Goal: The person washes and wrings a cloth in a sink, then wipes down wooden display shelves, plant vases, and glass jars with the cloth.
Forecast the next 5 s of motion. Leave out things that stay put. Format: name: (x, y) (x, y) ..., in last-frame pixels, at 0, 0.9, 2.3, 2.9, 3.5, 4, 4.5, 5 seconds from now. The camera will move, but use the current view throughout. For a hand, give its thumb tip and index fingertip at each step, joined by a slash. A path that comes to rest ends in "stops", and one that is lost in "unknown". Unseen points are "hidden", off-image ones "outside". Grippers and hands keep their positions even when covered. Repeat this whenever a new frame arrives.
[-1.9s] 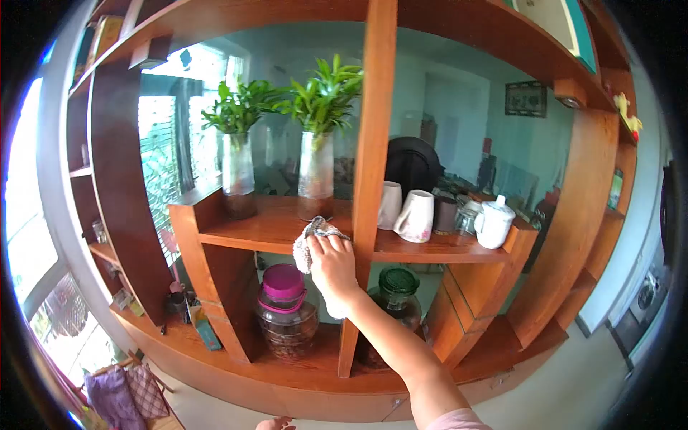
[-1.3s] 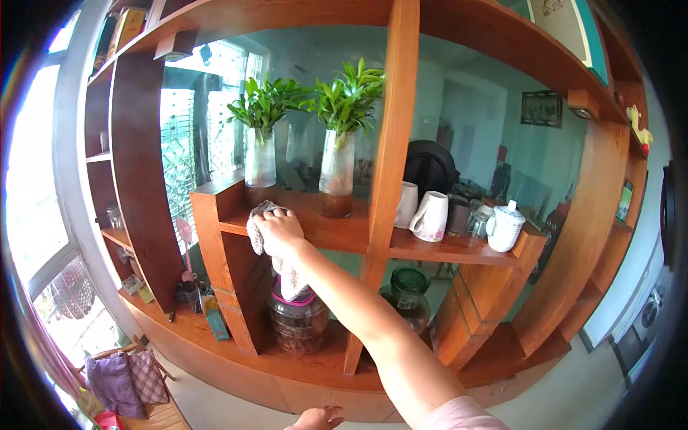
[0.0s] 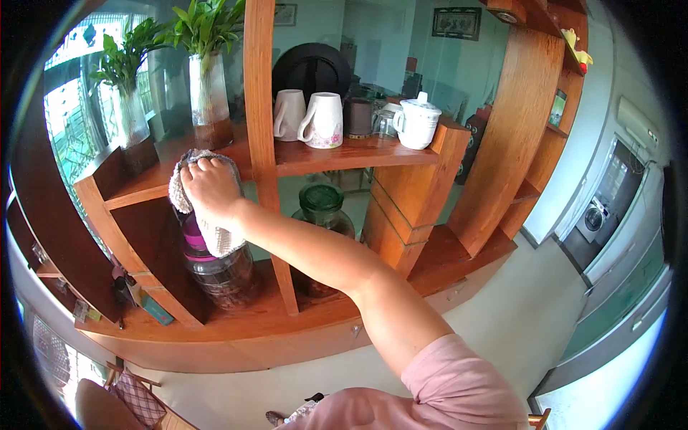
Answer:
grey-white knitted cloth: (204, 202) (205, 199) (213, 227) (188, 233) (208, 229) (200, 231) (220, 223) (216, 228)
left hand: (215, 380)/(204, 365) outside/(131, 422) (183, 365)/(174, 357) (196, 311)/(183, 296) (211, 275)/(180, 253) (211, 275)/(180, 254) unknown
right hand: (191, 185)/(190, 169) (194, 191)/(187, 169) (197, 206)/(204, 196) (172, 242)/(172, 236) (206, 228)/(211, 213) (189, 226)/(184, 221) (198, 217)/(193, 205) (207, 223)/(217, 199)

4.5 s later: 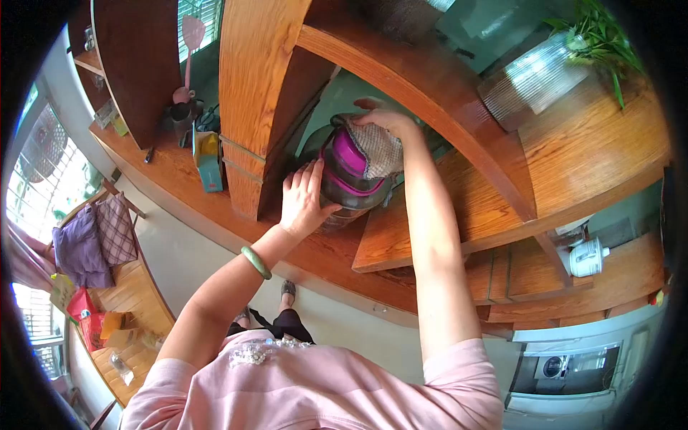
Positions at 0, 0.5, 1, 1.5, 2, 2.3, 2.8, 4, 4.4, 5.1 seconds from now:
grey-white knitted cloth: (376, 148) (379, 159) (364, 167) (358, 167) (351, 149) (349, 144) (371, 155) (377, 188) (315, 169) (331, 124)
right hand: (357, 121)/(356, 101) (376, 148)/(402, 129) (344, 137)/(386, 126) (333, 148)/(343, 108) (356, 95)/(365, 90) (349, 117)/(355, 109) (392, 162)/(392, 158) (409, 239)/(413, 226) (399, 246)/(397, 236) (399, 245)/(394, 236)

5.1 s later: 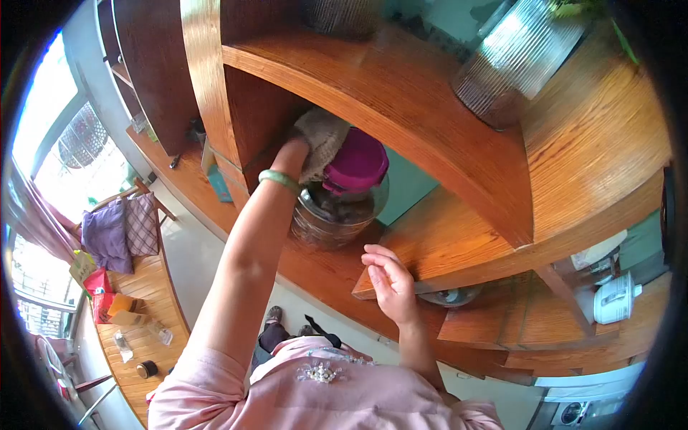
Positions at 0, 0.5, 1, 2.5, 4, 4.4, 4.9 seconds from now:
grey-white knitted cloth: (320, 140) (336, 211) (313, 206) (307, 173) (318, 177) (292, 196) (314, 230)
left hand: (340, 126)/(343, 120) (360, 227)/(372, 207) (316, 177)/(309, 155) (317, 138)/(320, 135) (345, 119)/(357, 128) (309, 216)/(315, 197) (305, 217)/(311, 196)
right hand: (372, 270)/(368, 259) (373, 290)/(366, 277) (365, 282)/(359, 273) (365, 128)/(376, 126) (396, 163)/(393, 160) (397, 166)/(392, 164) (399, 212)/(396, 207)

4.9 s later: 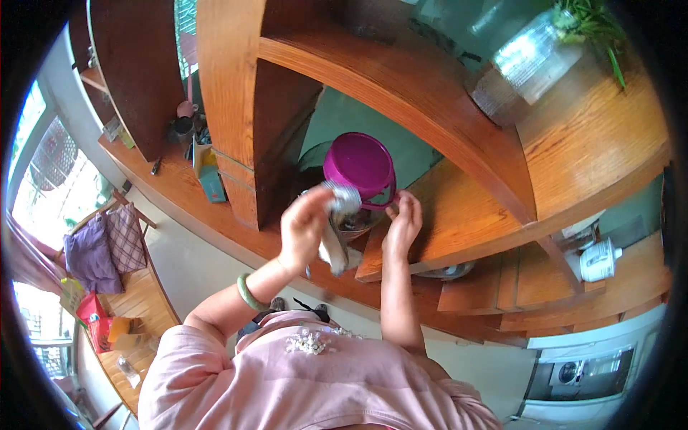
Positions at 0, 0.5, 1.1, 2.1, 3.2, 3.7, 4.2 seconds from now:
grey-white knitted cloth: (337, 224) (357, 189) (340, 178) (370, 268) (394, 181) (365, 163) (360, 134)
left hand: (325, 212)/(332, 191) (386, 179)/(395, 168) (339, 143)/(338, 131) (368, 232)/(380, 215) (361, 205)/(362, 169) (359, 200)/(357, 182) (362, 197)/(358, 181)
right hand: (405, 197)/(401, 193) (404, 221)/(401, 215) (390, 230)/(391, 224) (391, 255)/(373, 243) (394, 166)/(397, 154) (370, 161)/(387, 144) (362, 112)/(365, 108)

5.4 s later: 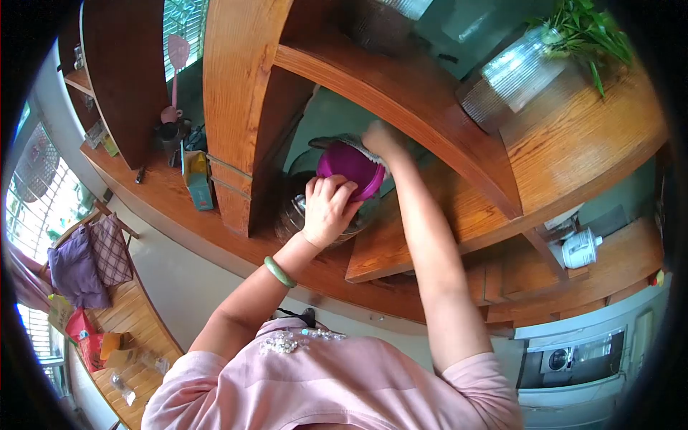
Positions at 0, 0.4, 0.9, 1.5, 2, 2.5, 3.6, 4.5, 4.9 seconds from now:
grey-white knitted cloth: (353, 145) (363, 163) (350, 199) (351, 204) (339, 217) (302, 166) (284, 192) (311, 246) (281, 222)
large glass jar with magenta lid and handle: (329, 191) (341, 194) (341, 194) (356, 185) (344, 192) (331, 197) (322, 207) (320, 210) (324, 206)
left hand: (357, 203)/(355, 185) (352, 214)/(344, 181) (339, 194)/(326, 181) (341, 178)/(330, 173) (336, 212)/(339, 196) (315, 153)/(317, 146) (295, 177)/(295, 159) (329, 246)/(316, 234) (278, 200)/(269, 193)
right hand: (368, 129)/(372, 121) (361, 173)/(381, 162) (334, 223)/(342, 208) (386, 186)/(394, 178) (379, 188)/(384, 181) (389, 163)/(385, 156) (367, 152)/(364, 146) (366, 150)/(363, 144) (361, 150)/(362, 142)

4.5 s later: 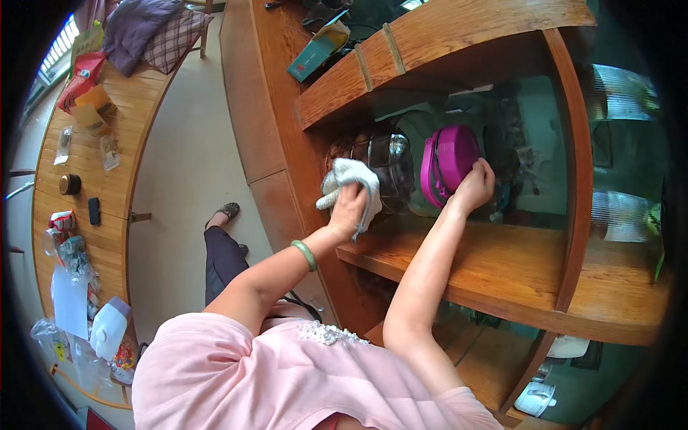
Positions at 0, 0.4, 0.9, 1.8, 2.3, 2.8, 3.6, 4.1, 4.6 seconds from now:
grey-white knitted cloth: (351, 189) (345, 148) (348, 153) (356, 132) (355, 210) (364, 152) (365, 208) (356, 213) (381, 216)
large glass jar with magenta lid and handle: (400, 167) (409, 167) (410, 167) (410, 176) (400, 173) (412, 174) (407, 171) (409, 169) (415, 165)
left hand: (365, 205)/(367, 184) (366, 129)/(360, 119) (368, 128)/(368, 125) (372, 126)/(380, 120) (372, 222)/(376, 197) (398, 143)/(393, 133) (384, 225)/(393, 230) (361, 235)/(372, 238) (399, 199)/(414, 205)

